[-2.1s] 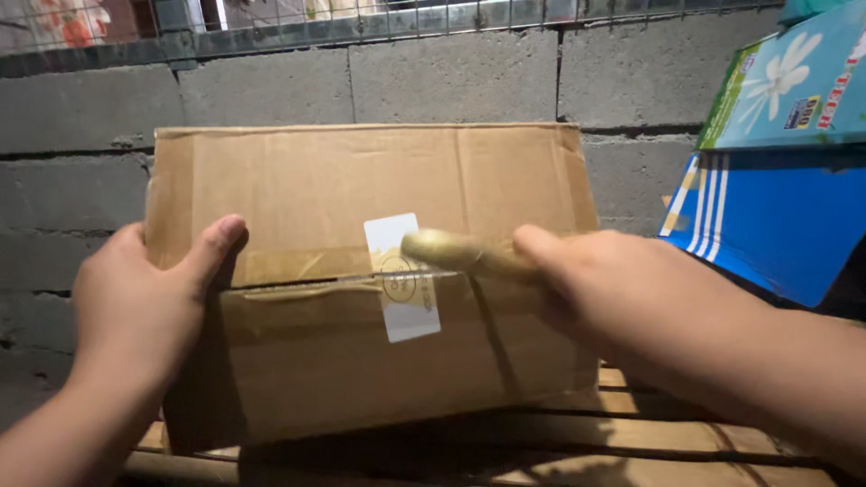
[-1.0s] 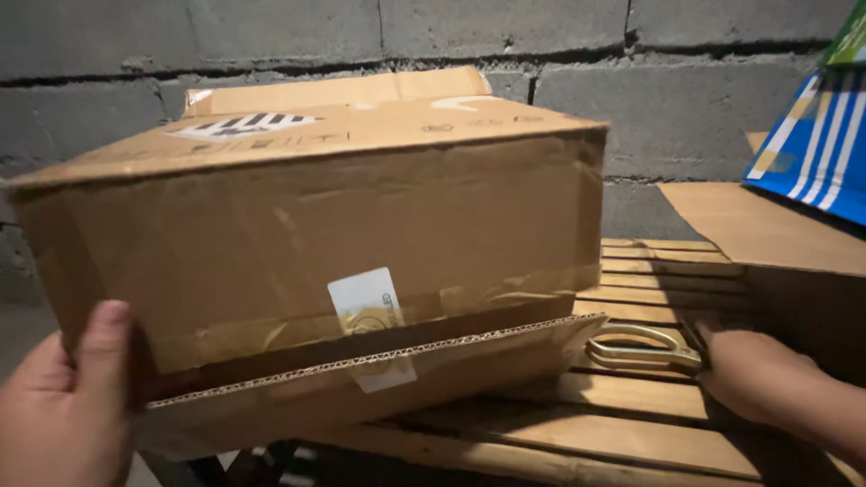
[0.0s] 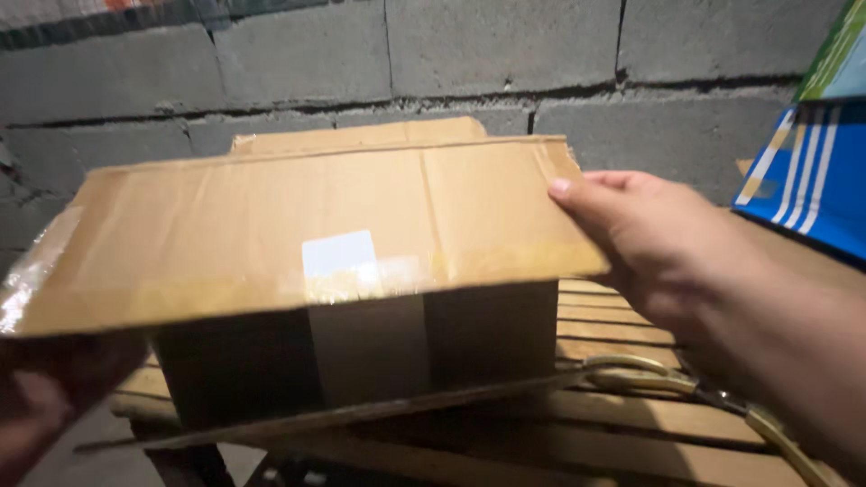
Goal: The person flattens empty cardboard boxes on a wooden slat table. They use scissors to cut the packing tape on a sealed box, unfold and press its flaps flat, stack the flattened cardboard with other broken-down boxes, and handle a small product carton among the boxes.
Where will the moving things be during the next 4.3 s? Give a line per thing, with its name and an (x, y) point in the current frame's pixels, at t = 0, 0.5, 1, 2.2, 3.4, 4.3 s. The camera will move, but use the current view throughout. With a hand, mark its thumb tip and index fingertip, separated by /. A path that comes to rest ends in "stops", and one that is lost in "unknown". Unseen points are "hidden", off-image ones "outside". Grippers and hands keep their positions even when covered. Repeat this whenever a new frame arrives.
brown cardboard box with hazard label: (332, 271) (334, 274) (344, 286) (359, 305) (443, 294) (419, 333)
left hand: (40, 280)/(140, 294) (242, 287)/(205, 263) (209, 335)/(155, 238) (81, 340)/(108, 289) (361, 282)/(350, 264) (432, 407)/(411, 361)
right hand: (565, 176)/(558, 197) (574, 140)/(570, 152) (468, 252)/(465, 254) (533, 257)/(536, 242) (671, 303)/(657, 300) (648, 351)/(625, 339)

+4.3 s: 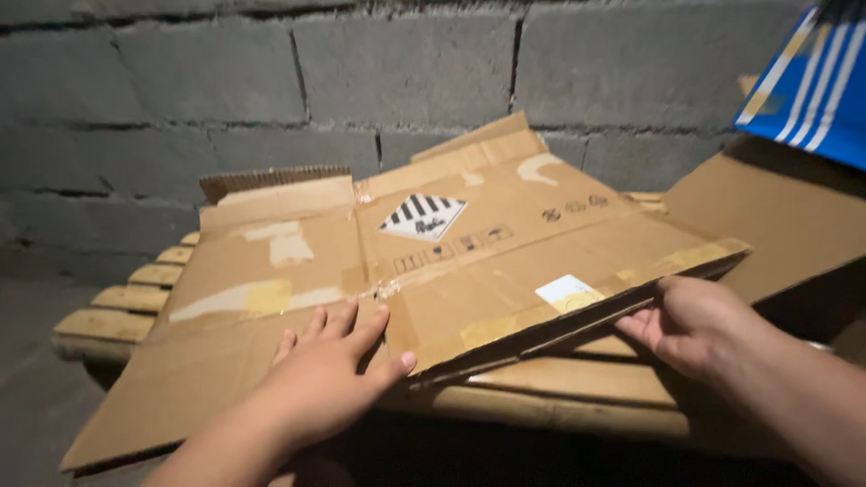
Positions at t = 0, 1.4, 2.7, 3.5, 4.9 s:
brown cardboard box with hazard label: (386, 277) (338, 298) (345, 306) (277, 288) (269, 315)
left hand: (406, 365)/(378, 311) (190, 418)/(202, 421) (8, 385)/(79, 389) (14, 335)/(50, 327) (116, 412)/(1, 462)
right hand: (650, 280)/(623, 268) (507, 270)/(497, 269) (526, 310)/(508, 322) (538, 260)/(498, 271) (475, 262)/(474, 272)

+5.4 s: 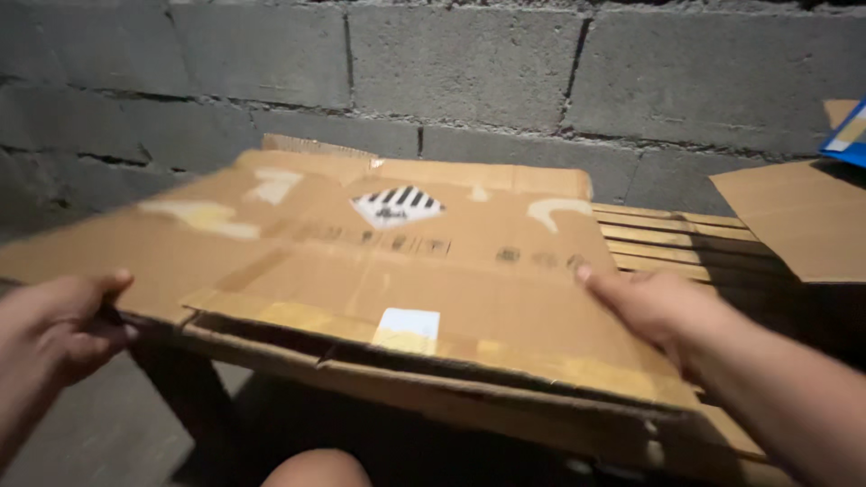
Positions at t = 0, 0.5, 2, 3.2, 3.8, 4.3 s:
brown cardboard box with hazard label: (345, 264) (370, 286) (368, 289) (219, 319) (311, 285) (352, 291)
left hand: (109, 278)/(128, 298) (341, 295)/(301, 272) (416, 265)/(396, 231) (255, 468)/(301, 405) (495, 341)/(493, 262) (218, 317)/(157, 324)
right hand: (571, 276)/(572, 314) (580, 310)/(588, 337) (562, 227)/(594, 252) (501, 234)/(450, 279) (609, 236)/(541, 240) (588, 273)/(578, 246)

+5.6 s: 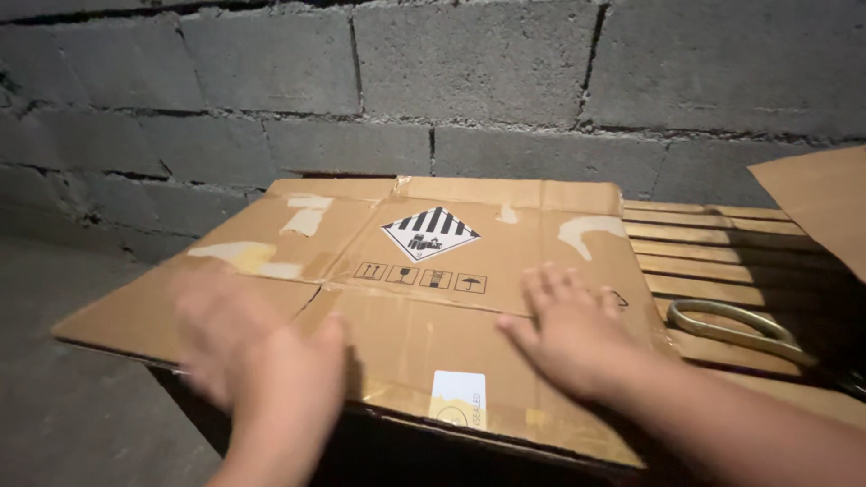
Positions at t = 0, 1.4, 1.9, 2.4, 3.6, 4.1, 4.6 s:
brown cardboard box with hazard label: (379, 291) (414, 309) (374, 305) (387, 291) (390, 290) (380, 288) (357, 293)
left hand: (344, 318)/(261, 267) (440, 261)/(418, 229) (280, 291)/(253, 258) (293, 263)/(229, 265) (359, 262)/(313, 245) (512, 350)/(470, 275) (377, 433)/(437, 334)
right hand: (505, 322)/(534, 279) (574, 273)/(585, 241) (568, 273)/(582, 246) (554, 291)/(578, 256) (553, 297)/(573, 260) (566, 286)/(570, 263) (523, 454)/(535, 325)

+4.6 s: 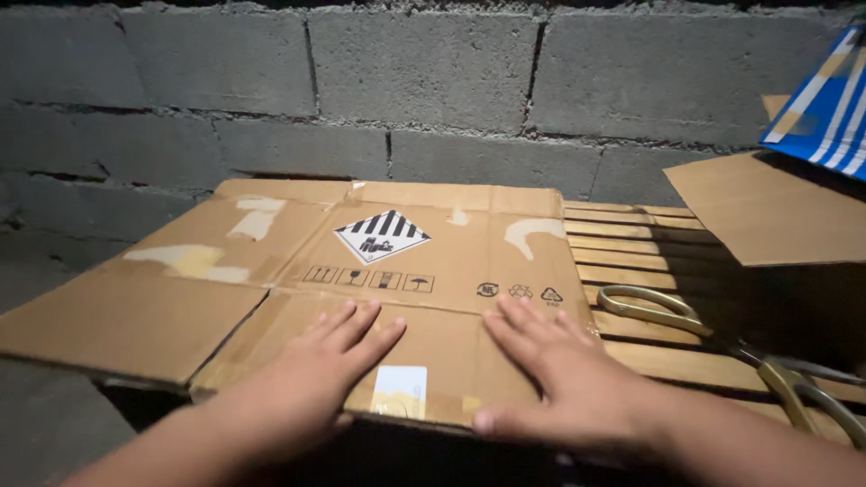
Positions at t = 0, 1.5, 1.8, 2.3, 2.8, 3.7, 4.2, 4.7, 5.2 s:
brown cardboard box with hazard label: (325, 284) (300, 284) (288, 265) (135, 15) (297, 286) (338, 293) (285, 311) (272, 314) (302, 306)
left hand: (346, 418)/(403, 320) (272, 391)/(270, 331) (232, 299)/(243, 296) (80, 17)/outside (209, 391)/(297, 311) (394, 340)/(360, 293) (423, 474)/(434, 352) outside/(366, 389) (417, 486)/(444, 332)
right hand: (483, 424)/(492, 309) (485, 436)/(443, 360) (481, 409)/(436, 340) (482, 226)/(471, 228) (593, 281)/(561, 277) (543, 398)/(569, 429) (530, 272)/(535, 274) (464, 319)/(463, 308) (516, 256)/(512, 231)

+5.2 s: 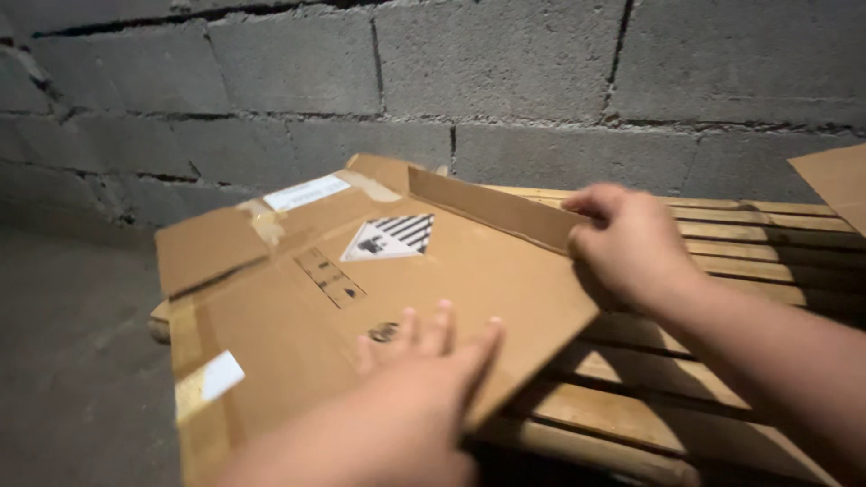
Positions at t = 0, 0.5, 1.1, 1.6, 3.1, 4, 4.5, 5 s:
brown cardboard box with hazard label: (352, 284) (362, 287) (406, 272) (402, 275) (408, 285) (392, 282) (405, 290) (397, 281)
left hand: (462, 474)/(494, 317) (581, 311)/(541, 253) (458, 322)/(421, 284) (402, 313)/(368, 275) (355, 307)/(287, 284) (448, 288)/(390, 251) (444, 286)/(400, 250) (482, 321)/(444, 272)
right hand: (578, 238)/(574, 211) (580, 300)/(623, 274) (641, 271)/(621, 255) (580, 305)/(608, 259) (523, 286)/(555, 245) (505, 330)/(532, 273) (608, 315)/(637, 270) (610, 327)/(638, 278)

